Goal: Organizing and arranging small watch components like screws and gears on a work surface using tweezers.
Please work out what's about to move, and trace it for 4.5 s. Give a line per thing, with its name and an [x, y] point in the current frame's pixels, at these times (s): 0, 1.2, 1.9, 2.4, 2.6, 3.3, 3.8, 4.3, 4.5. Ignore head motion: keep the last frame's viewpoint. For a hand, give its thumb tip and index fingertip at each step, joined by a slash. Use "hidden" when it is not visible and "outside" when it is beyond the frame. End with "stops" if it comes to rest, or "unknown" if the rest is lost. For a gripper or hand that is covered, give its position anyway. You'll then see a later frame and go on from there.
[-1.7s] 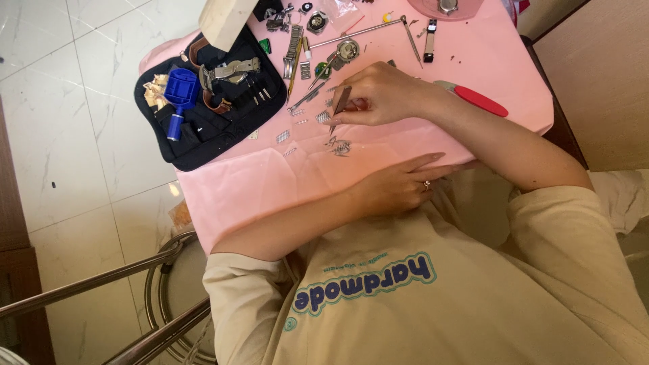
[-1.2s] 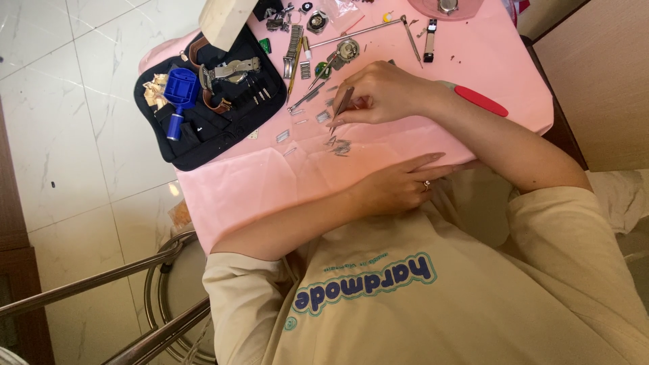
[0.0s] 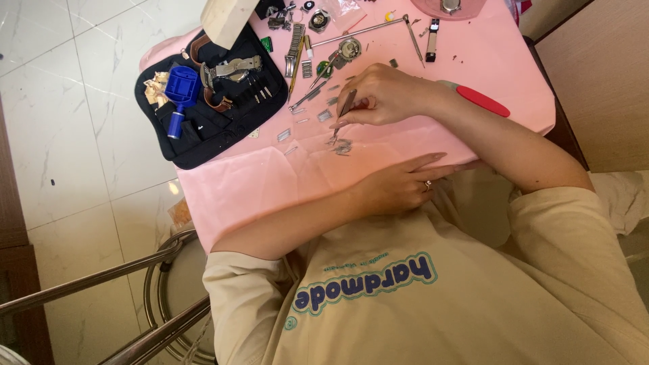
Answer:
metal tweezers: [345, 109] [367, 65] [369, 49] stops
right hand: [339, 121]/[336, 124] [355, 81]/[361, 82] [352, 65]/[362, 65] [352, 64]/[360, 65] [353, 64]/[357, 64] [354, 67]/[372, 68] [354, 67]/[365, 66] [354, 66]/[363, 66] [355, 65]/[369, 67]

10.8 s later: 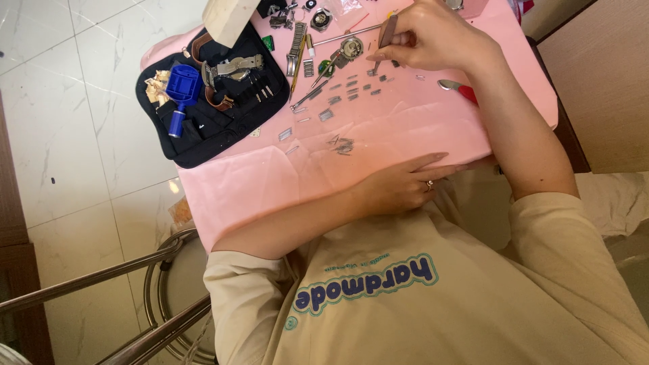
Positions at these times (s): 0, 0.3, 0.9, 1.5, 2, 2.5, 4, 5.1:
right hand: [373, 57]/[387, 60] [374, 58]/[380, 61] [373, 61]/[384, 67] [374, 68]/[387, 71] stops

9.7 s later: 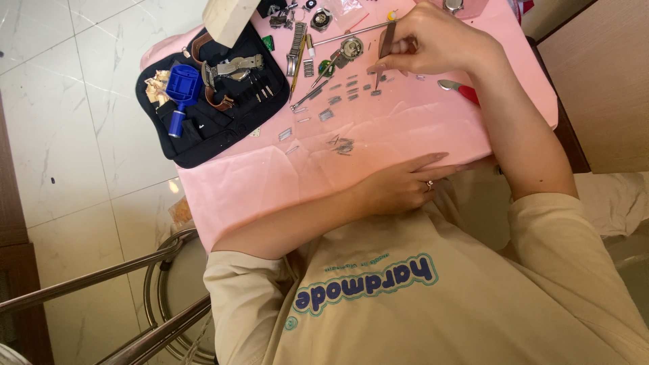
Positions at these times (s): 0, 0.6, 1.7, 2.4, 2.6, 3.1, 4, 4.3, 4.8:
metal tweezers: [384, 54] [386, 50] [381, 39] [370, 48] [370, 47] [369, 48] [367, 52] stops
right hand: [372, 69]/[391, 74] [374, 70]/[388, 73] [367, 49]/[410, 52] [355, 58]/[366, 50] [355, 58]/[366, 49] [353, 59]/[367, 49] [353, 60]/[367, 53] [353, 62]/[367, 53] [351, 62]/[369, 58]

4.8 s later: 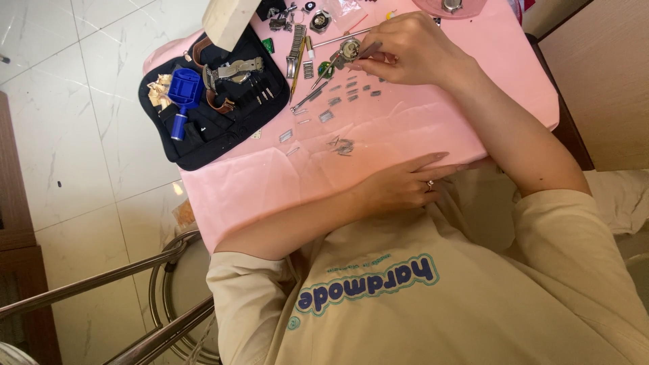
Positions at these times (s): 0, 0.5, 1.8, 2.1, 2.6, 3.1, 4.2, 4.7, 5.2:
left hand: [434, 185]/[426, 193] [430, 185]/[425, 195] [430, 186]/[429, 193] [429, 185]/[430, 193] [426, 189]/[423, 197] [425, 195]/[422, 197] [425, 192]/[423, 197] [424, 196]/[424, 198] [425, 189]/[421, 198]

